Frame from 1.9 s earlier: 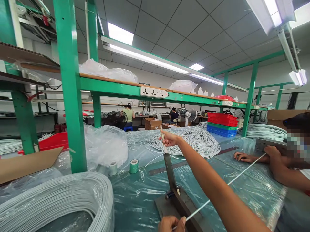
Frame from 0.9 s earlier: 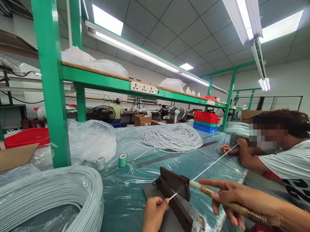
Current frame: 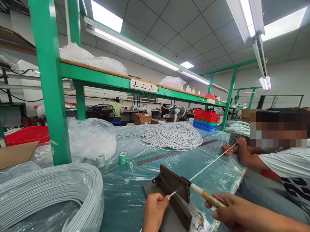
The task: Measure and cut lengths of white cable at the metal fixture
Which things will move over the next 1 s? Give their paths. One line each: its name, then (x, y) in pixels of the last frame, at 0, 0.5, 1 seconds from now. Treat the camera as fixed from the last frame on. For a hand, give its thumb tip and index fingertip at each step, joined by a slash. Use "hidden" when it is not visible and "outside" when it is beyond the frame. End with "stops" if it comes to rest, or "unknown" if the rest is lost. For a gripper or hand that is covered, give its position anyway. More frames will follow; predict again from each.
cutter lever with wrapped handle: (195, 188) (189, 176) (183, 163)
white cable strand: (173, 194) (172, 195) (162, 186)
left hand: (169, 194)/(164, 207) (170, 194)/(165, 208) (163, 189)/(165, 201)

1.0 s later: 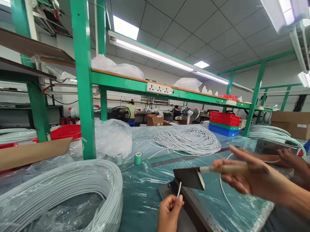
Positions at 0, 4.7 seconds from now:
cutter lever with wrapped handle: (204, 169) (174, 142)
white cable strand: (179, 190) (196, 195)
right hand: (224, 140)/(210, 156) (178, 121)/(172, 131)

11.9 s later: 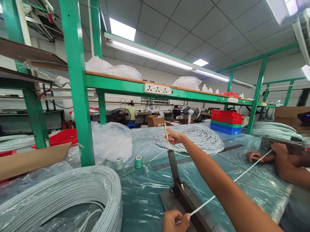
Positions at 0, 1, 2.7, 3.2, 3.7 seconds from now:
cutter lever with wrapped handle: (170, 148) (221, 198) (171, 147) stops
white cable strand: (199, 209) (196, 214) hidden (151, 188) (188, 201)
right hand: (167, 126)/(165, 138) (255, 218)/(231, 198) (173, 123)/(166, 132) (174, 173)/(171, 177) (189, 228)/outside

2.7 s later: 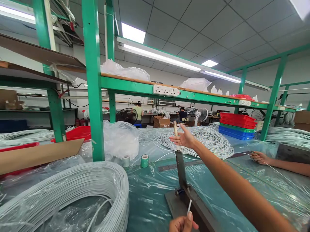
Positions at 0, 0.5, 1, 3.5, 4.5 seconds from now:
cutter lever with wrapped handle: (178, 148) (178, 148) (178, 148) (178, 148) (188, 148)
white cable strand: hidden (159, 186) (196, 202) (232, 197) (206, 207)
right hand: (181, 124)/(173, 133) (181, 174)/(178, 178) (197, 230)/outside (200, 199)/(188, 203) (194, 122)/(186, 133)

